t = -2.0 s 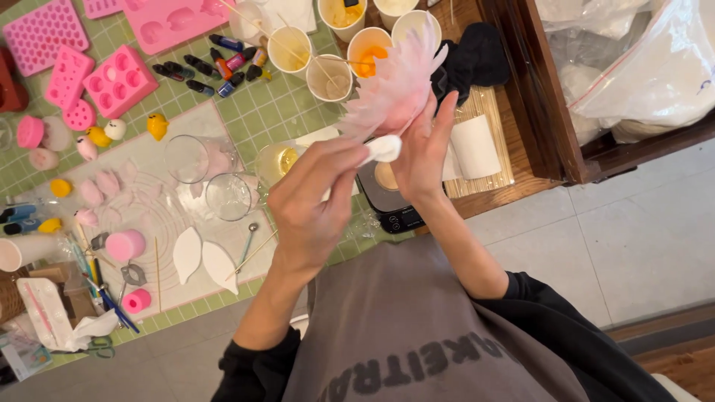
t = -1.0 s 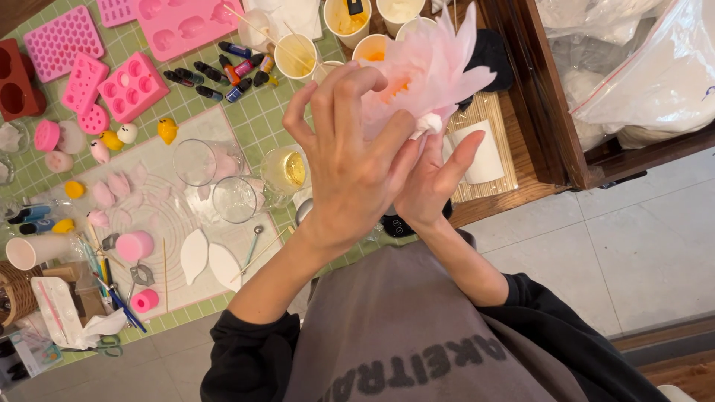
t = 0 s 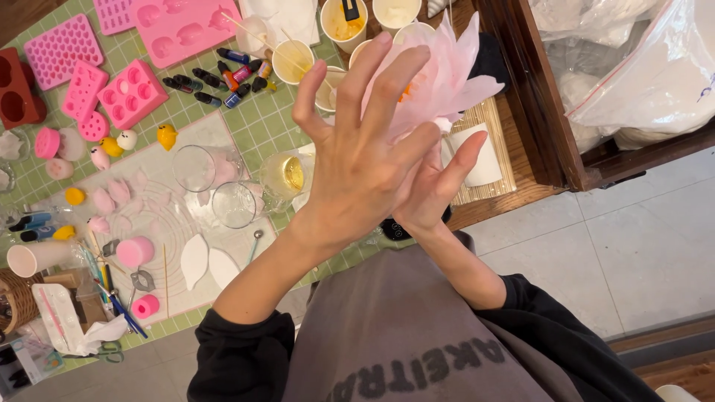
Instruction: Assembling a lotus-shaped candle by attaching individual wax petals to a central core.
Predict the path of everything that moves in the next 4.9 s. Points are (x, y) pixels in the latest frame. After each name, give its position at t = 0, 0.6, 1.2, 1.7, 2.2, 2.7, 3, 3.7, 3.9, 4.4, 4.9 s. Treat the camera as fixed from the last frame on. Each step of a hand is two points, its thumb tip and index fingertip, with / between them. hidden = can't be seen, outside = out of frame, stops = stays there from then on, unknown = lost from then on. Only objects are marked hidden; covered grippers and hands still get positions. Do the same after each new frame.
pink wax lotus flower: (436, 80) (519, 81) (502, 100) (498, 90) (457, 77) (457, 81) (452, 80) (439, 11) (435, 5) (446, 7) (454, 13)
crumpled white tissue: (442, 125) (328, 219) stops
pale pink wax petal: hidden (348, 121) (359, 125) (366, 134) outside outside outside outside outside (425, 18) (435, 34)
left hand: (429, 143)/(425, 140) (338, 153)/(338, 144) (371, 132)/(345, 131) (369, 143)/(363, 135) outside outside outside outside outside (427, 17)/outside (429, 41)/outside
right hand: (488, 137)/(411, 89) (596, 112)/(529, 47) (570, 118)/(505, 74) (565, 105)/(499, 58) (495, 83)/(465, 58) (484, 87)/(457, 68) (481, 86)/(452, 68) (515, 17)/outside (516, 6)/outside (516, 23)/outside (513, 33)/outside

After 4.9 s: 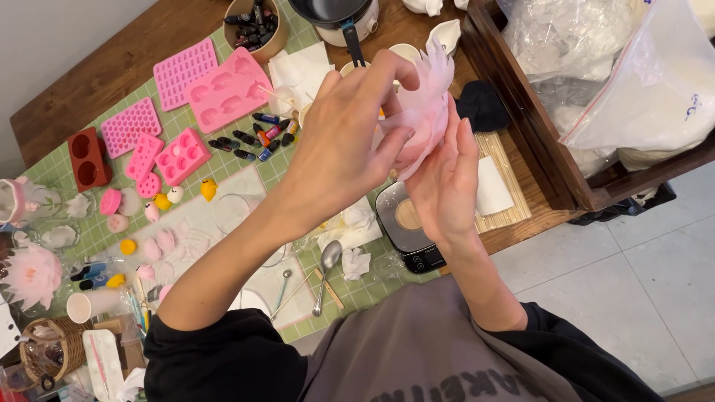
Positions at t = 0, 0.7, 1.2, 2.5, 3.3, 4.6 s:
pink wax lotus flower: (427, 106) (427, 104) (430, 102) (430, 102) (419, 113) (288, 203)
mint-handled metal ball tool: (281, 291) (281, 291) (281, 291) (281, 291) hidden (236, 288)
left hand: (402, 130)/(407, 87) (422, 150)/(413, 137) (420, 151)/(413, 134) (416, 144)/(418, 117) (373, 155)/(369, 115) (247, 281)/(247, 275)
right hand: (471, 118)/(429, 81) (467, 120)/(420, 87) (467, 119)/(422, 89) (443, 132)/(430, 90) (426, 139)/(407, 115) (301, 209)/(287, 188)

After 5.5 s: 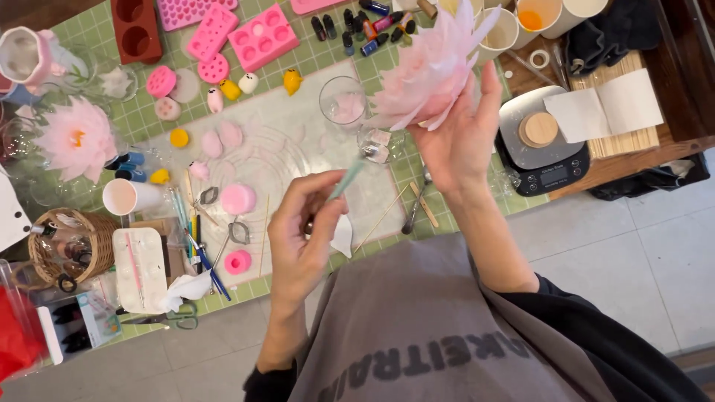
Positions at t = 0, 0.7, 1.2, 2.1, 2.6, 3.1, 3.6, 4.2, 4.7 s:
pink wax lotus flower: (433, 73) (445, 81) (444, 80) (440, 78) (439, 80) (467, 74) (463, 78) (441, 77) (480, 50)
pale pink wax petal: hidden (442, 129) (441, 130) (441, 125) (443, 146) (471, 131) (466, 136) (449, 137) (463, 74)
mint-handled metal ball tool: (345, 182) (428, 127) (425, 126) (413, 131) (409, 136) (362, 194) (380, 186) (387, 183) (400, 177)
left hand: (339, 203)/(336, 178) (401, 153)/(407, 133) (398, 155)/(405, 130) (404, 145)/(403, 132) (394, 149)/(387, 137) (356, 198)/(355, 196) (375, 195)/(371, 192) (439, 163)/(455, 146) (455, 88)/(453, 45)
right hand: (488, 68)/(436, 42) (496, 84)/(451, 55) (495, 86)/(448, 57) (478, 112)/(446, 67) (472, 121)/(444, 87) (530, 81)/(470, 45) (528, 84)/(463, 49) (536, 80)/(444, 55) (526, 75)/(471, 38)

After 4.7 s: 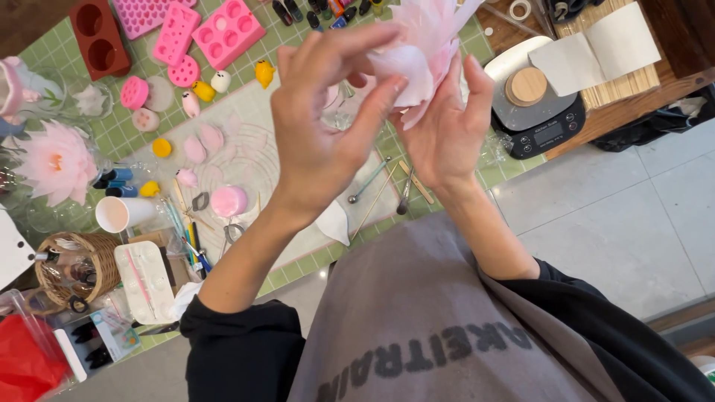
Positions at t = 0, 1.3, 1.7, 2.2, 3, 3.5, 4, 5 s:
pink wax lotus flower: (430, 39) (394, 55) (396, 56) (390, 64) (393, 66) stops
pale pink wax petal: (402, 74) (385, 76) (385, 80) (376, 86) (379, 89) stops
left hand: (398, 88)/(383, 47) (384, 83)/(381, 62) (388, 86)/(380, 55) (395, 87)/(345, 16) (398, 90)/(364, 29) (400, 94)/(373, 33) (399, 96)/(374, 35) (409, 89)/(380, 34)
right hand: (481, 58)/(420, 28) (429, 65)/(394, 31) (432, 68)/(386, 42) (436, 72)/(383, 49) (438, 75)/(386, 52) (439, 79)/(388, 53) (437, 79)/(389, 53) (440, 81)/(394, 52)

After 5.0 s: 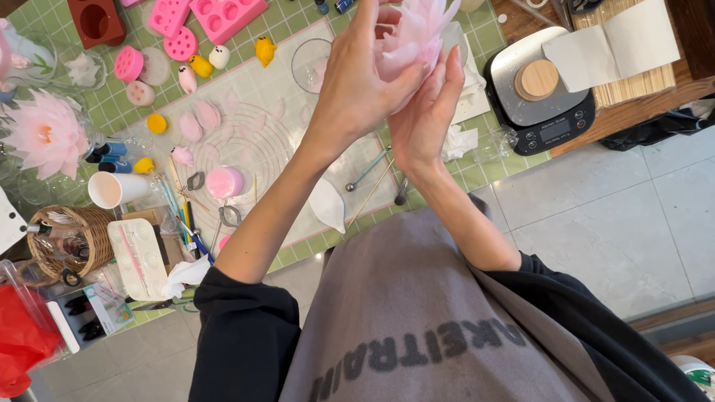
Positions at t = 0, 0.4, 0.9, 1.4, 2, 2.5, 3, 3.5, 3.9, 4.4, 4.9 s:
pink wax lotus flower: (416, 33) (423, 36) (425, 33) (424, 37) (430, 39) (435, 41) (436, 40) (437, 39) (444, 31) (448, 30) (443, 40)
pale pink wax petal: (397, 60) (402, 62) (401, 61) (399, 64) (403, 67) (408, 70) (410, 68) (412, 65) (416, 65) (417, 64) (423, 77)
left hand: (427, 61)/outside (425, 62)/(408, 14) (424, 61)/(410, 19) (424, 66)/(410, 11) (411, 78)/(415, 21) (415, 86)/(424, 20) (409, 81)/(425, 20) (408, 77)/(427, 19) (436, 74)/(432, 21) (443, 67)/(432, 23) (449, 85)/outside
right hand: (462, 53)/(412, 18) (462, 59)/(416, 22) (465, 64)/(427, 23) (470, 62)/(426, 23) (475, 63)/(425, 22) (485, 66)/(431, 22) (485, 67)/(431, 22) (488, 67)/(432, 21) (481, 77)/(447, 34) (486, 83)/(452, 34) (490, 69)/(440, 23)

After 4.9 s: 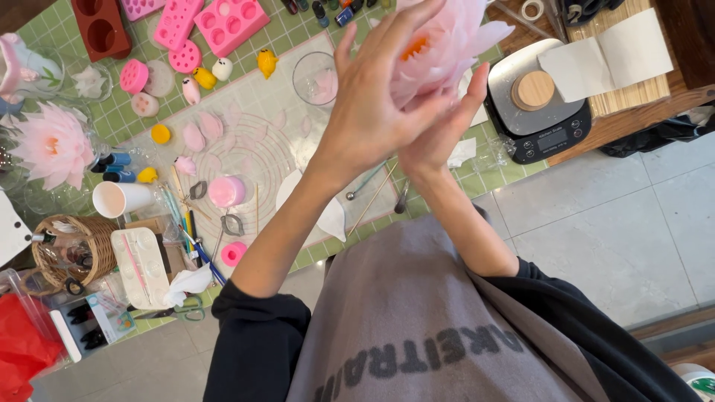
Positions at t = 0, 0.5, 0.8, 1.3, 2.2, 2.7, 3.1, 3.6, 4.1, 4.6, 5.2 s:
pink wax lotus flower: (441, 45) (438, 54) (435, 59) (423, 46) (410, 48) (417, 43) (421, 40) (452, 39) (443, 36) (433, 26) (437, 25)
left hand: (447, 88)/(437, 4) (444, 161)/(444, 116) (436, 164)/(447, 119) (432, 145)/(410, 79) (411, 80)/(378, 11) (424, 78)/outside (430, 72)/outside (420, 156)/(421, 34) (420, 108)/(399, 16) (411, 101)/(380, 17) (414, 102)/(381, 19)
right hand: (488, 73)/(439, 28) (477, 81)/(442, 48) (479, 88)/(437, 55) (476, 56)/(428, 25) (456, 62)/(429, 19) (471, 79)/(444, 30) (474, 75)/(444, 28) (498, 58)/(450, 17) (493, 62)/(435, 18) (445, 77)/(445, 24) (451, 78)/(446, 23)

